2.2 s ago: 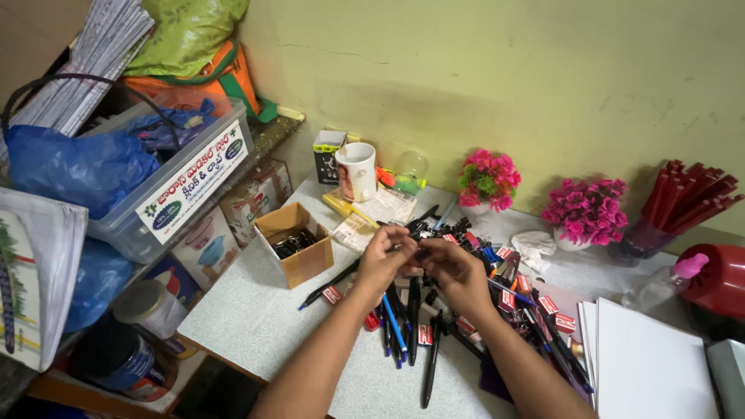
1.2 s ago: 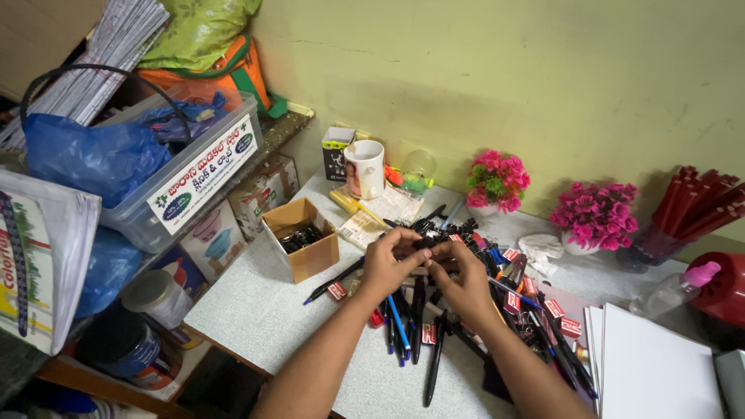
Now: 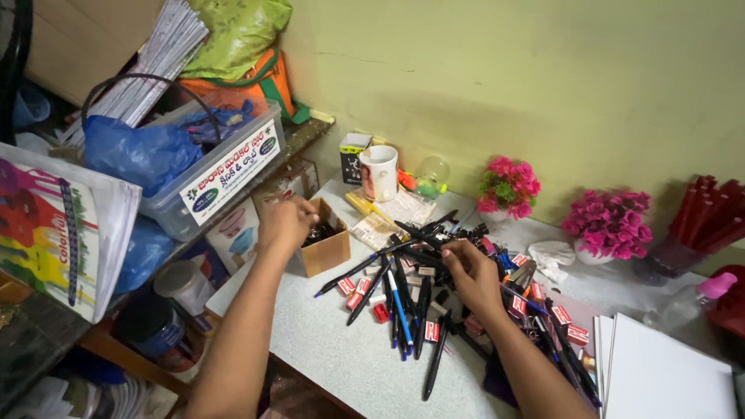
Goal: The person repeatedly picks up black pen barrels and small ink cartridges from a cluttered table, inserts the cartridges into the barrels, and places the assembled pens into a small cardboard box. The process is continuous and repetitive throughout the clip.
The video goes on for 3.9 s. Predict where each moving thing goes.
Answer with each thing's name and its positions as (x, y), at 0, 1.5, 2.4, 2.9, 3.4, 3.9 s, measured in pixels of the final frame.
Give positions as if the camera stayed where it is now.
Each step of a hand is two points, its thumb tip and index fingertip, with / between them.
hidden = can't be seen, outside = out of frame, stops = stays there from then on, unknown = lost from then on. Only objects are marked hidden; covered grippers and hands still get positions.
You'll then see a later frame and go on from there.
left hand: (317, 218)/(313, 213) (395, 243)/(401, 238) (438, 252)/(442, 242) (437, 268)/(447, 267) (438, 245)/(442, 238) (440, 248)/(442, 229)
right hand: (446, 253)/(445, 250) (449, 269)/(445, 261) (449, 261)/(455, 248) (458, 252)/(457, 251) (452, 255)/(454, 253) (435, 272)/(446, 245)

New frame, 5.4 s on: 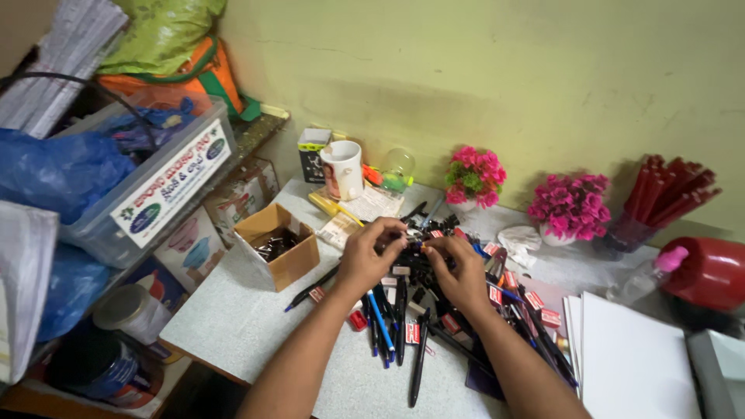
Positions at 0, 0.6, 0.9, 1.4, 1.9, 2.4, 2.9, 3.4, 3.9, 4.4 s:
black binder clip: (414, 241) (297, 235) hidden hidden hidden hidden hidden hidden hidden hidden
black binder clip: hidden hidden hidden (405, 259) (413, 251) (414, 249) (414, 257) (415, 250) (416, 246) (418, 243)
left hand: (404, 240)/(401, 226) (291, 246)/(292, 227) (371, 232)/(370, 221) (394, 270)/(390, 266) (406, 249)/(402, 245) (402, 239)/(399, 226) (408, 250)/(404, 242) (417, 259)/(415, 238) (414, 257)/(408, 229) (416, 259)/(411, 235)
right hand: (429, 252)/(430, 246) (430, 257)/(425, 251) (429, 270)/(421, 262) (423, 280)/(414, 267) (416, 266)/(421, 257) (421, 262)/(424, 253) (432, 261)/(426, 255) (424, 258)/(423, 252) (421, 263)/(432, 231) (432, 256)/(434, 237)

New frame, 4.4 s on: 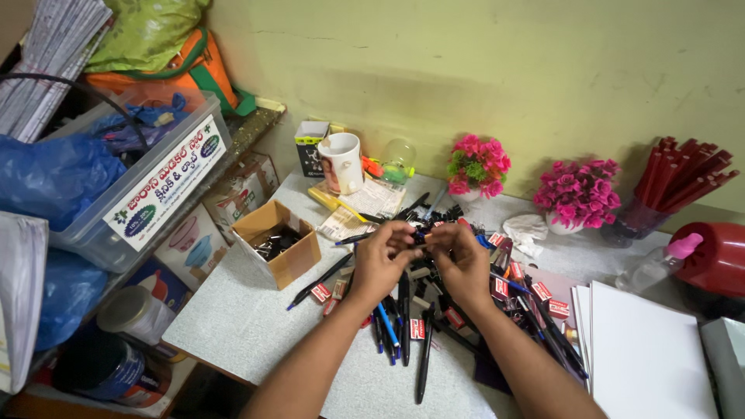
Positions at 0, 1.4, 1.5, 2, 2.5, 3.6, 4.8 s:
black binder clip: (419, 237) (276, 231) hidden hidden hidden hidden hidden
left hand: (418, 255)/(412, 229) (273, 216)/(262, 220) (280, 204)/(275, 209) (431, 282)/(439, 277) (418, 282)/(429, 280) (373, 242)/(392, 233) (396, 249)/(408, 234)
right hand: (434, 250)/(436, 231) (434, 243)/(433, 228) (434, 240)/(435, 225) (448, 259)/(439, 251) (446, 259)/(438, 250) (448, 248)/(440, 236) (418, 259)/(411, 225)

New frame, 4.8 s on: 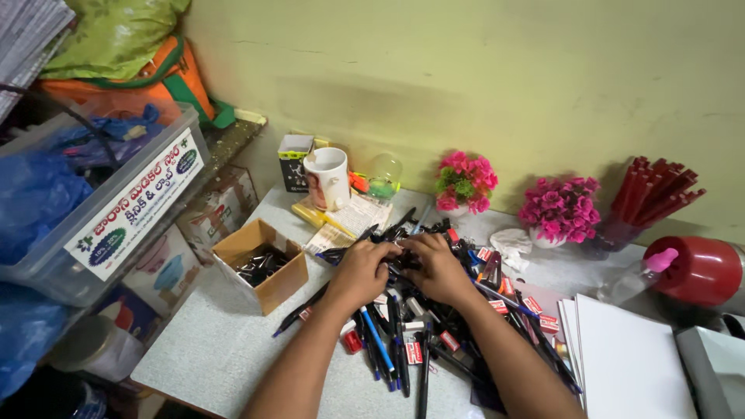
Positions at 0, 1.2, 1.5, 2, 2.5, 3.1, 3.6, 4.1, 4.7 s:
black binder clip: (398, 254) (400, 253) (397, 251) (403, 250) (411, 244) (406, 245) (404, 240) (406, 242) (245, 227)
left hand: (384, 267)/(395, 251) (404, 263)/(397, 238) (390, 261)/(389, 245) (393, 257)/(400, 246) (398, 248)/(402, 235) (399, 250)/(399, 241) (394, 245)/(390, 238) (399, 250)/(398, 239) (251, 229)/(244, 220)
right hand: (406, 276)/(399, 242) (418, 267)/(406, 234) (420, 266)/(411, 230) (414, 260)/(413, 228) (420, 254)/(420, 220) (416, 258)/(417, 221) (415, 250)/(416, 229) (417, 245)/(417, 248) (413, 243)/(405, 232)

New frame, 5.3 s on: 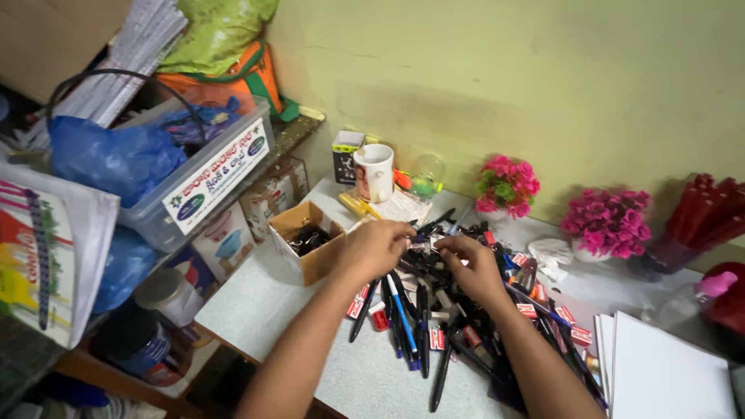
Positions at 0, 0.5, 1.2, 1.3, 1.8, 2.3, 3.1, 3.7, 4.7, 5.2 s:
black binder clip: hidden (428, 244) (436, 243) (436, 244) (434, 247) (430, 244) (438, 235) (306, 217) hidden hidden
left hand: (405, 244)/(410, 233) (416, 243)/(411, 239) (418, 237)/(429, 242) (420, 245)/(432, 242) (430, 259)/(434, 236) (426, 245)/(427, 234) (425, 247)/(417, 231) (421, 252)/(422, 242) (411, 256)/(417, 256) (431, 269)/(437, 243)
right hand: (442, 251)/(436, 243) (442, 252)/(437, 236) (441, 254)/(445, 241) (441, 252)/(443, 239) (439, 252)/(439, 240) (434, 255)/(436, 242) (449, 233)/(449, 231) (311, 216)/(303, 209) (394, 202)/(381, 200) (469, 265)/(459, 255)

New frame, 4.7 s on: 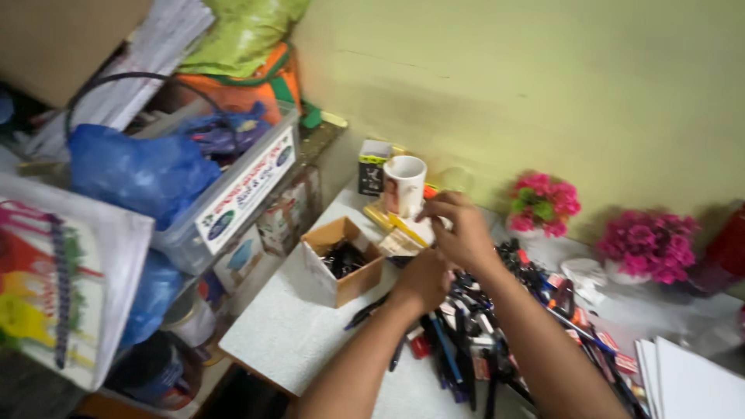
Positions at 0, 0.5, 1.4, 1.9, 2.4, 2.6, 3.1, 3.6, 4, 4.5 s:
black binder clip: hidden hidden (494, 280) (493, 283) (487, 280) (488, 280) (492, 276) (488, 274) (384, 226) hidden
left hand: (447, 276)/(452, 275) (475, 293)/(481, 266) (486, 285)/(484, 260) (487, 294)/(487, 270) (485, 290)/(483, 280) (483, 288)/(481, 278) (489, 282)/(481, 270) (488, 281)/(485, 265) (372, 239)/(381, 228) (335, 237)/(339, 234)
right hand: (437, 222)/(423, 219) (510, 287)/(499, 276) (504, 283)/(508, 279) (499, 285)/(507, 279) (495, 276)/(499, 274) (494, 278)/(493, 272) (498, 283)/(495, 272) (496, 279)/(489, 273) (497, 280)/(492, 254) (489, 284)/(480, 260)

